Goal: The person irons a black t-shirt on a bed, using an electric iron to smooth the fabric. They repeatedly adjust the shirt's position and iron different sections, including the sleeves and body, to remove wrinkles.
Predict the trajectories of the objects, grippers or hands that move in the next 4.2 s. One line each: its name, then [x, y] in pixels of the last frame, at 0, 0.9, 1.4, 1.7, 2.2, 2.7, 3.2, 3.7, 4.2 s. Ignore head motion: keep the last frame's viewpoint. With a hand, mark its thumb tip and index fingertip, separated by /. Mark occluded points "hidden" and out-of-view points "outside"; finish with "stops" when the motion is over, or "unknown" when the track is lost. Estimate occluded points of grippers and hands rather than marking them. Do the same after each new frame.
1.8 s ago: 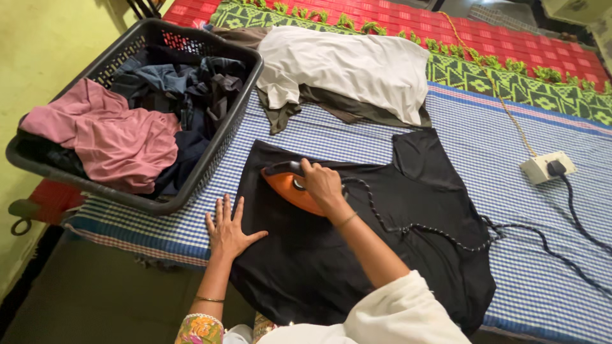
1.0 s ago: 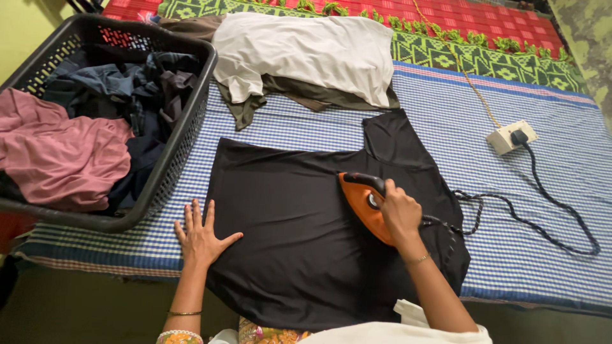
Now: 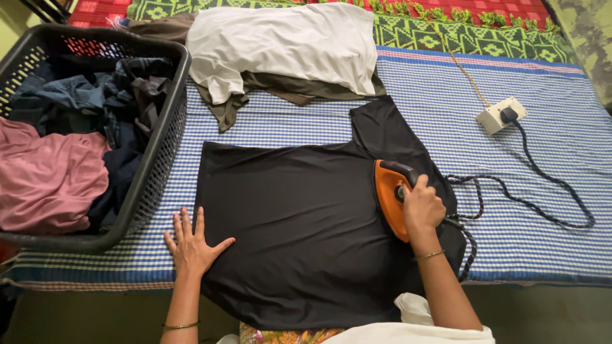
orange and black electric iron: [397, 198] [398, 164] [419, 176] [402, 145] [402, 157] [406, 202] [366, 175] [400, 212] [486, 176]
black t-shirt: [320, 227] [321, 221] [322, 222] [315, 216] [315, 222] [320, 222] [323, 222] [322, 229] [323, 224]
right hand: [401, 185]/[423, 185] [404, 149]/[423, 150] [426, 162]/[447, 166] [408, 129]/[427, 131] [406, 147]/[426, 145] [407, 193]/[428, 190] [366, 167]/[382, 158] [402, 202]/[419, 195] [503, 194]/[509, 183]

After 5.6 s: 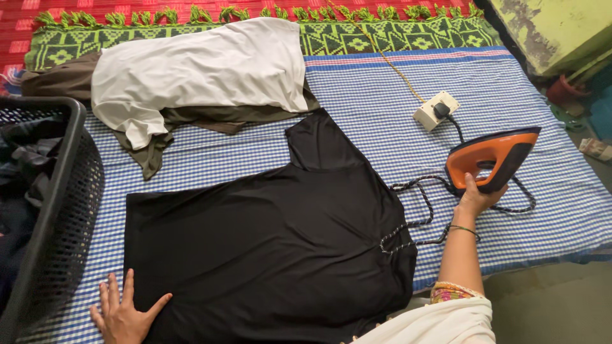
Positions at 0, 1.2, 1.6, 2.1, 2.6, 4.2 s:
orange and black electric iron: [488, 162] [489, 173] [493, 178] [480, 191] stops
black t-shirt: [273, 250] [275, 255] [274, 256] [271, 258] [261, 251] [275, 235]
left hand: [169, 296]/[128, 271] [168, 298]/[129, 273] [169, 296]/[130, 272] [150, 279]/[117, 268] [156, 217]/[115, 205] outside
right hand: [466, 172]/[501, 171] [472, 172]/[509, 177] [502, 183]/[531, 192] [387, 162]/[400, 158] [339, 169]/[363, 154] unknown

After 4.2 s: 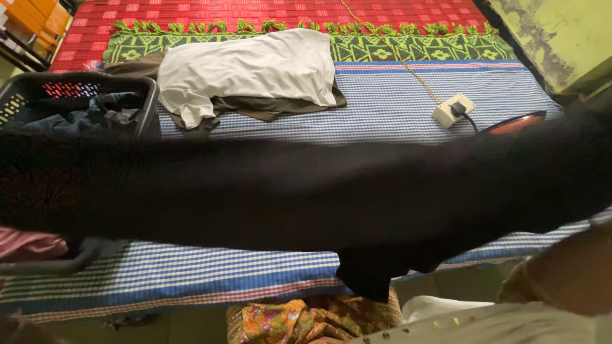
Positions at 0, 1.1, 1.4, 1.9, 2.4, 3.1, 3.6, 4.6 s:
black t-shirt: [311, 193] [294, 156] [294, 163] [294, 166] [294, 170] [293, 181] [291, 179] [292, 185]
left hand: [126, 90]/[117, 65] [186, 230]/[185, 207] [181, 258]/[179, 231] [200, 245]/[189, 226] [175, 273]/[181, 263] [174, 271]/[176, 272] [177, 274]/[176, 269] [184, 284]/[179, 279]

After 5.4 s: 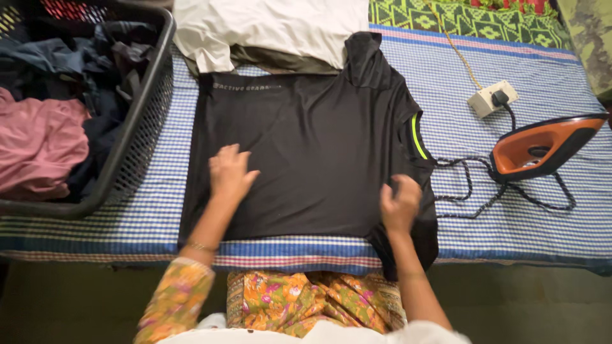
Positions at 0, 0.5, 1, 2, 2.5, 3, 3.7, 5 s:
black t-shirt: [311, 158] [305, 162] [296, 163] [292, 172] [298, 170] [299, 160] [299, 164] [300, 165]
left hand: [256, 176]/[245, 156] [275, 153]/[260, 124] [210, 132]/[185, 110] [231, 113]/[209, 88] [226, 111]/[203, 88] [295, 182]/[284, 152] [237, 174]/[215, 150] [216, 179]/[191, 159]
right hand: [388, 188]/[397, 180] [328, 152]/[344, 130] [360, 153]/[379, 132] [342, 128]/[356, 107] [354, 127]/[370, 109] [307, 175]/[316, 146] [409, 169]/[416, 170] [394, 179]/[410, 161]

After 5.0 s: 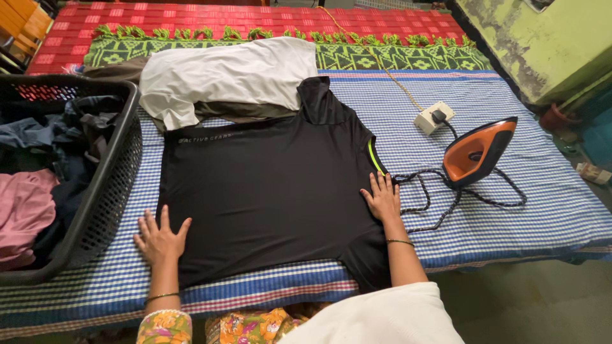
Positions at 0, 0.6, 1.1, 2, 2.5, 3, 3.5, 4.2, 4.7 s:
orange and black electric iron: [478, 153] [478, 153] [480, 150] outside [494, 181] [360, 181] [236, 181] [222, 219] [229, 221]
black t-shirt: [273, 194] [272, 193] [272, 193] [272, 193] [272, 193] [272, 193] [272, 193] [268, 181] [273, 179]
left hand: [189, 220]/[163, 205] [170, 254]/[146, 235] [235, 268]/[219, 236] [296, 264]/[290, 232] [289, 267]/[284, 235] [240, 257]/[222, 230] [226, 262]/[188, 231] [219, 274]/[166, 239] [213, 281]/[162, 242]
right hand: [361, 191]/[372, 172] [465, 180]/[493, 181] [469, 160]/[480, 157] outside unknown

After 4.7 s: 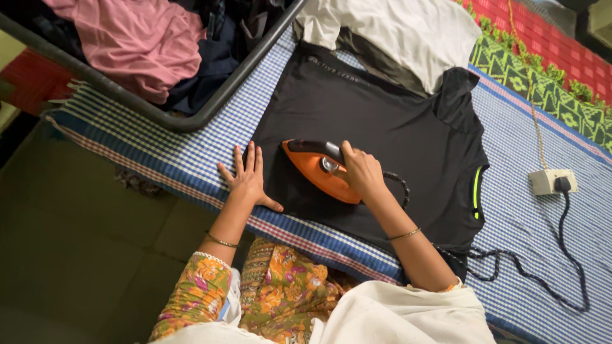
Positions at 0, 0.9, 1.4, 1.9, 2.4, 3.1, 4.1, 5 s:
orange and black electric iron: [323, 169] [327, 167] [343, 173] [311, 131] [359, 168] [316, 106] [346, 125] [370, 114]
black t-shirt: [373, 153] [368, 152] [370, 156] [371, 159] [375, 162] [375, 166] hidden [375, 168]
right hand: [330, 168]/[346, 153] [330, 158]/[351, 152] [346, 164]/[367, 159] [316, 121]/[335, 114] [362, 160]/[382, 156] [323, 96]/[338, 94] [354, 113]/[368, 113] [378, 104]/[392, 105]

